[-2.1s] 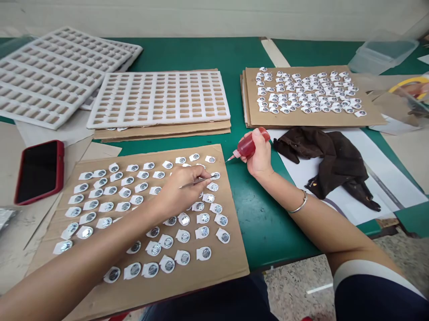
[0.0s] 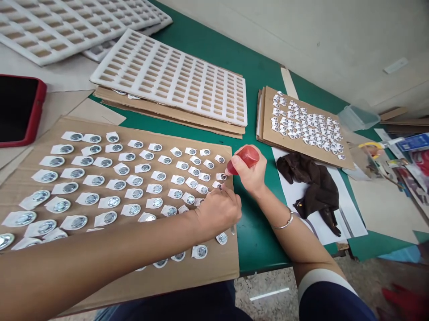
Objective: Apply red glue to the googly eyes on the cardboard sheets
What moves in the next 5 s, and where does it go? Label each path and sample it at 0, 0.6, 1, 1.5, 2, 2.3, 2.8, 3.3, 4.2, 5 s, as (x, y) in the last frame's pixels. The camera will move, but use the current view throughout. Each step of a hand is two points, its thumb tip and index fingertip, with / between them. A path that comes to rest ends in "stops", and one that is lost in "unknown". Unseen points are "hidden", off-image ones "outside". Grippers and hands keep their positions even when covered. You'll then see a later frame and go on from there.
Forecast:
red glue squeeze bottle: (244, 159) (242, 161) (242, 160) (243, 161) (245, 158) (247, 157) (249, 158) (248, 161) (281, 156) (263, 173)
metal tweezers: (227, 207) (227, 207) (226, 207) (227, 206) (227, 206) (227, 204) (223, 192) (217, 184) stops
left hand: (227, 200)/(228, 194) (227, 199)/(229, 193) (227, 199)/(228, 193) (226, 198)/(227, 194) (226, 199)/(229, 197) (223, 197)/(225, 199) (215, 192)/(221, 192) (222, 181)/(220, 188) (224, 179)/(222, 185) (225, 180)/(224, 186)
right hand: (231, 157)/(236, 158) (229, 159)/(235, 160) (230, 158)/(235, 160) (230, 158)/(237, 162) (231, 156)/(238, 159) (232, 156)/(240, 159) (232, 160)/(242, 160) (231, 164)/(241, 161) (271, 149)/(267, 152) (250, 170)/(254, 169)

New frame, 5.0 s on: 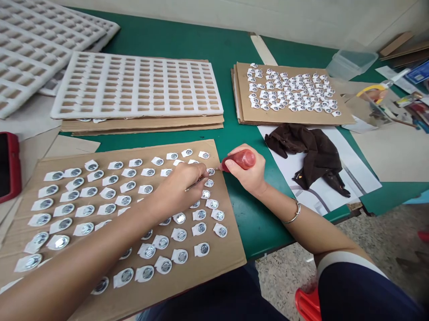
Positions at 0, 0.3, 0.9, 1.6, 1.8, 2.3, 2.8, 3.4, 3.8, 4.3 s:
red glue squeeze bottle: (240, 160) (239, 161) (238, 162) (238, 165) (238, 165) (238, 165) (237, 165) (236, 166) (236, 166) (248, 155)
metal tweezers: (197, 182) (197, 182) (197, 183) (197, 183) (197, 183) (196, 180) (194, 179) (193, 176) stops
right hand: (226, 161)/(231, 158) (225, 162)/(230, 159) (224, 163)/(230, 159) (222, 167)/(229, 163) (221, 167)/(228, 163) (222, 167)/(229, 162) (222, 167)/(229, 163) (222, 168)/(227, 163) (222, 168)/(227, 164) (247, 146)/(243, 152)

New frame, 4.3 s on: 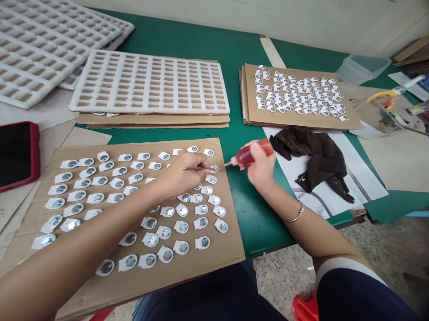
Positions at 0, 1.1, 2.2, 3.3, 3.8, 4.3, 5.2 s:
red glue squeeze bottle: (252, 153) (270, 149) (222, 162) (223, 162) (224, 160) (225, 159) (229, 158)
metal tweezers: (198, 169) (196, 187) (212, 213) stops
left hand: (208, 172)/(207, 175) (208, 185)/(207, 189) (210, 204)/(212, 206) (209, 205)/(213, 206) (209, 205)/(212, 206) (209, 204)/(212, 203) (207, 199)/(211, 204)
right hand: (252, 144)/(247, 150) (282, 135)/(269, 139) (205, 163)/(218, 160) (206, 162)/(218, 160) (206, 161)/(219, 159) (208, 160)/(220, 159) (210, 161)/(225, 158)

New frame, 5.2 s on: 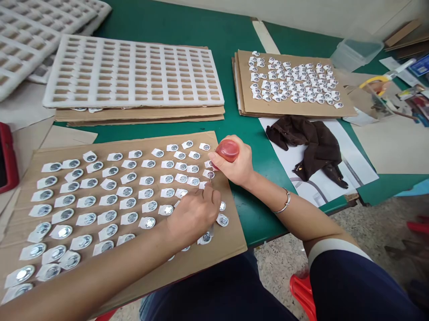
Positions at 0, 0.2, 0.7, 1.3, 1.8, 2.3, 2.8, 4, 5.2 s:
red glue squeeze bottle: (226, 152) (227, 152) (225, 156) (253, 178) (244, 183) (242, 182) (241, 183) (241, 182) (237, 183)
metal tweezers: (210, 205) (211, 205) (205, 198) (192, 172) stops
left hand: (206, 195)/(211, 199) (205, 197)/(210, 203) (203, 196)/(208, 199) (205, 178)/(204, 179) stops
right hand: (206, 156)/(222, 151) (206, 158)/(221, 151) (205, 162)/(219, 153) (240, 180)/(254, 158) (235, 183)/(240, 174) (232, 183)/(237, 173) (231, 184)/(236, 174) (232, 182)/(235, 173) (227, 184)/(230, 175)

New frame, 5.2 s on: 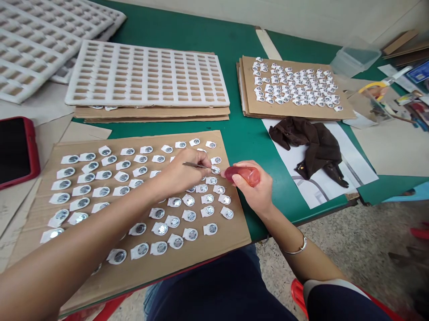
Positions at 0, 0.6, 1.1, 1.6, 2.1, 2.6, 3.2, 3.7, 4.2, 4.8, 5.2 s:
red glue squeeze bottle: (243, 176) (294, 139) (265, 141) (263, 143) (234, 160) (225, 164) (224, 164) (224, 164) (224, 163) (225, 163) (227, 160)
metal tweezers: (198, 166) (185, 189) (197, 193) (199, 192) (216, 209) (218, 215) stops
left hand: (212, 170)/(209, 173) (206, 187)/(204, 187) (212, 188)/(210, 193) (212, 188)/(210, 194) (208, 208)/(213, 206) (216, 207)/(219, 198) stops
right hand: (233, 176)/(236, 168) (308, 124)/(282, 127) (268, 128)/(254, 134) (263, 130)/(255, 136) (217, 163)/(226, 158) (208, 168)/(218, 165) (207, 169)/(217, 164) (207, 169)/(217, 165) (207, 167)/(217, 163) (208, 165)/(217, 162) (211, 162)/(222, 160)

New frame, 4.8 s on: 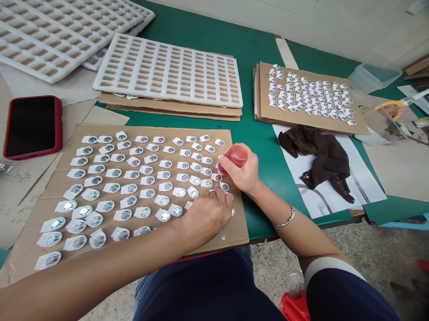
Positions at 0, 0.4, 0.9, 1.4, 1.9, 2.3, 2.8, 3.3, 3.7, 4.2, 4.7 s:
red glue squeeze bottle: (233, 159) (236, 157) (239, 156) (243, 157) (259, 189) (253, 188) (250, 187) (250, 189) (249, 190) (249, 189) hidden
metal tweezers: (220, 210) (219, 209) (218, 206) (211, 191) (204, 177) stops
left hand: (218, 200)/(221, 199) (217, 200)/(221, 197) (213, 200)/(218, 200) (216, 188)/(217, 193) (212, 178)/(212, 182) stops
right hand: (217, 159)/(226, 158) (221, 156)/(230, 156) (222, 159)/(232, 155) (224, 164)/(236, 156) (250, 189)/(258, 179) (241, 188)/(249, 180) (240, 186)/(246, 178) (238, 189)/(245, 179) stops

